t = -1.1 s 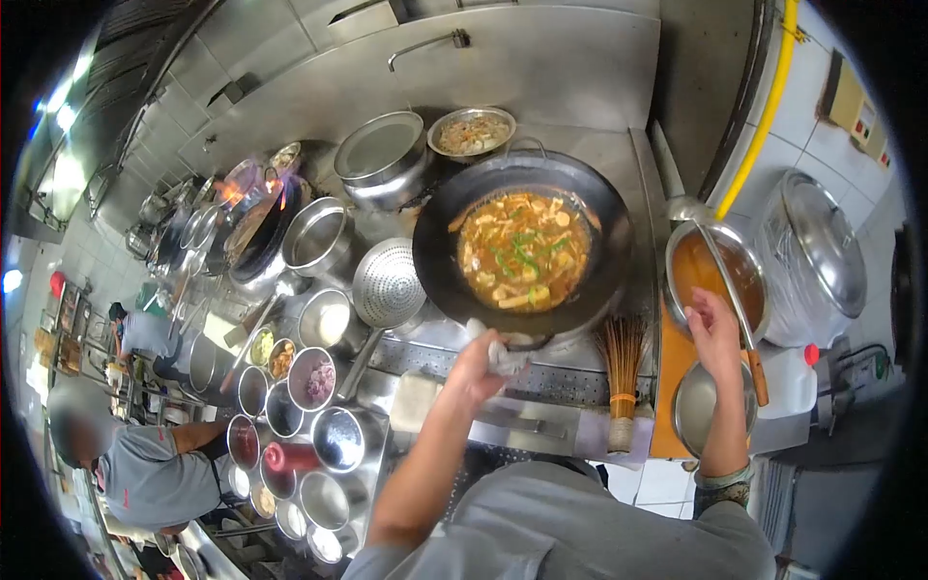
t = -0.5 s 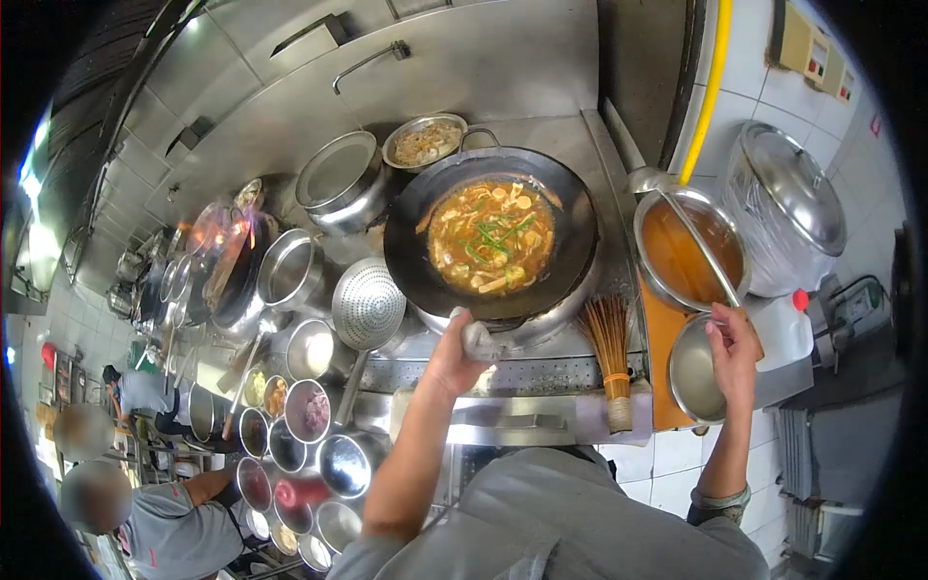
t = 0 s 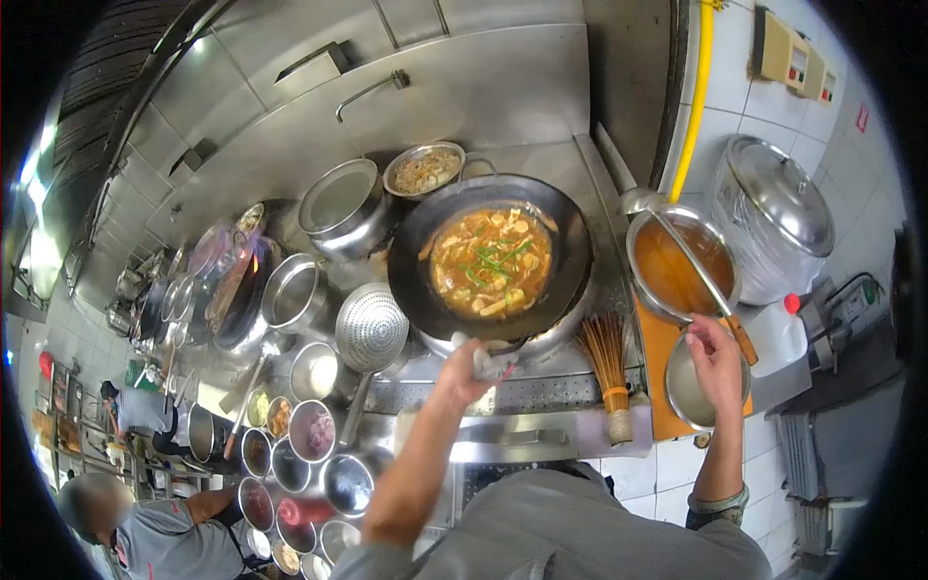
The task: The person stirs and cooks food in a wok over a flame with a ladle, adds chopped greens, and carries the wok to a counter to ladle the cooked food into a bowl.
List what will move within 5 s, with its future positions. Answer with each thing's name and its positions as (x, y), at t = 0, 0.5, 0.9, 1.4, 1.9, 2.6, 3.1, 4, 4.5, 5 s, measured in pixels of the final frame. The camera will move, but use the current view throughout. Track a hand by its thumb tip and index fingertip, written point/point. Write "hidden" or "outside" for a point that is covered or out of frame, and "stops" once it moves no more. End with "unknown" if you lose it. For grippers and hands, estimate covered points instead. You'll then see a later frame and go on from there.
black wok: (490, 261) (445, 318) (303, 494) outside outside outside outside stops
steel ladle with wooden handle: (692, 264) (683, 247) (548, 300) (189, 409) outside outside outside outside outside outside
grey-white cloth: (480, 360) (433, 462) (426, 562) outside outside outside outside outside stops
left hand: (484, 340)/(494, 339) (435, 445)/(444, 432) (414, 565)/(412, 544) outside outside outside outside outside outside outside
right hand: (693, 339)/(696, 320) (714, 300)/(720, 281) (579, 193)/(583, 191) (252, 378)/(251, 391) outside outside outside outside outside outside

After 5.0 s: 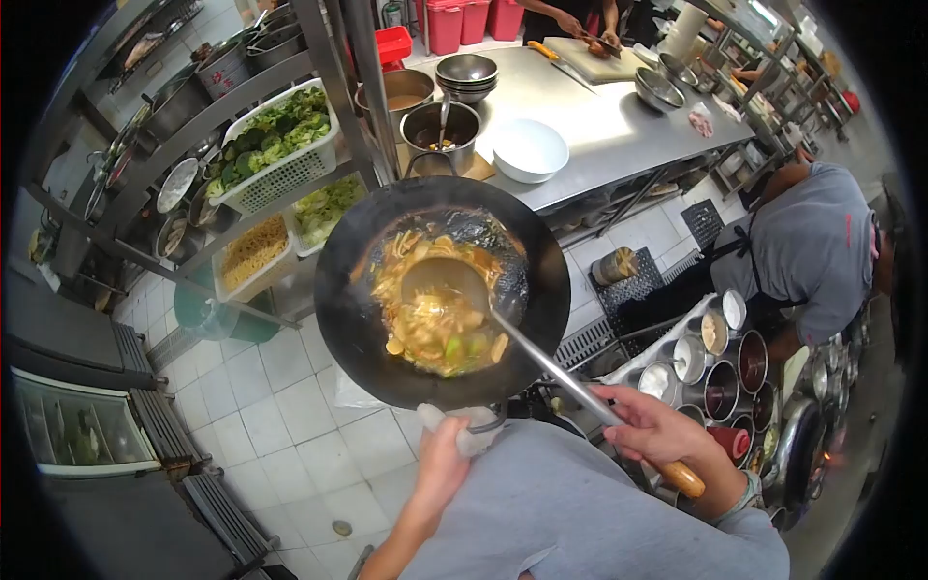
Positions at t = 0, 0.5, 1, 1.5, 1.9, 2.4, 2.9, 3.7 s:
black wok: (442, 293) (441, 293) (440, 290) (455, 282) (472, 277) (478, 272) (473, 280) (472, 280)
steel ladle with wooden handle: (548, 365) (517, 341) (524, 326) (594, 301) (617, 290) (647, 192) (608, 170) (596, 183)
grey-white cloth: (467, 428) (463, 425) (466, 421) (486, 410) (497, 408) (504, 404) (490, 422) (478, 425)
left hand: (463, 418)/(475, 411) (462, 420)/(477, 414) (466, 411)/(480, 400) (484, 403)/(497, 394) (497, 396)/(513, 389) (502, 393)/(514, 384) (484, 414)/(492, 404) (470, 415)/(480, 403)
right hand: (609, 442)/(592, 402) (556, 400)/(542, 370) (595, 385)/(576, 362) (637, 337)/(619, 319) (662, 311)/(653, 306) (689, 207)/(699, 225) (622, 197)/(618, 188) (607, 225)/(610, 196)

